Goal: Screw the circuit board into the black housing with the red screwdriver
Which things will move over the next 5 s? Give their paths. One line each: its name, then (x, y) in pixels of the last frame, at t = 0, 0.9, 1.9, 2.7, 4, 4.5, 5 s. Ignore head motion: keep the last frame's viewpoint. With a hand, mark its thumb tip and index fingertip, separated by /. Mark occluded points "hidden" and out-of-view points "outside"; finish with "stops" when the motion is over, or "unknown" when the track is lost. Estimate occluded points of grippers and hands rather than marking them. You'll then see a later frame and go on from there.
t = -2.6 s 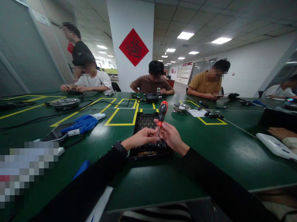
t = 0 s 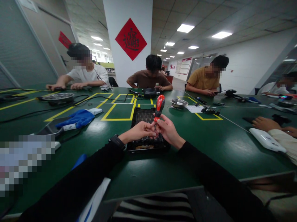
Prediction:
red and black screwdriver: (157, 115) (158, 116) (144, 114) (121, 115) (122, 123) stops
black plastic housing: (147, 130) (147, 130) (147, 130) (147, 130) (180, 134) (211, 131) (214, 130)
left hand: (157, 136)/(157, 136) (156, 135)/(158, 135) (143, 103)/(150, 105) (124, 109)/(123, 110) (125, 116)/(123, 116) stops
right hand: (158, 121)/(156, 116) (160, 120)/(156, 116) (145, 116)/(144, 119) (170, 135)/(170, 131) (197, 133)/(198, 138) (230, 132)/(228, 134) (232, 131)/(230, 132)

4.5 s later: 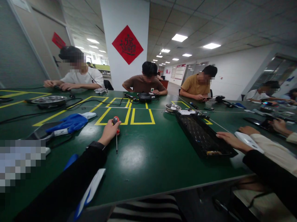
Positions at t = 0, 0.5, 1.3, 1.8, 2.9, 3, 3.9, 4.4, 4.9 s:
small circuit board: (214, 153) (214, 153) hidden hidden (220, 151) (221, 152) (144, 133) stops
right hand: (217, 136)/(215, 137) (219, 134)/(217, 136) (213, 150)/(212, 150) (215, 150)/(212, 150) (221, 149)/(219, 148) (221, 147)/(219, 148) (218, 138)/(219, 135) (218, 148)/(218, 147) (216, 139)/(216, 134)

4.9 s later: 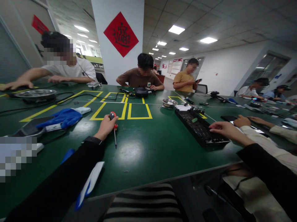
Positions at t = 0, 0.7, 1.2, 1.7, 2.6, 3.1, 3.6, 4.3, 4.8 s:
red and black screwdriver: (115, 123) (114, 123) (113, 123) (110, 121) (147, 108) (156, 121) stops
black plastic housing: (199, 127) (195, 133) (145, 139) (141, 138) stops
left hand: (119, 117)/(114, 116) (118, 117)/(115, 116) (118, 117)/(114, 116) (112, 112)/(115, 115) (123, 114)/(123, 112) (122, 117)/(121, 120) (112, 111)/(118, 114) (101, 111)/(111, 113) (97, 104)/(106, 104)
right hand: (211, 131)/(210, 127) (207, 130)/(205, 129) (162, 134)/(161, 133) (156, 130)/(158, 128) (149, 114)/(149, 112) (158, 124)/(158, 121) (82, 208)/outside unknown

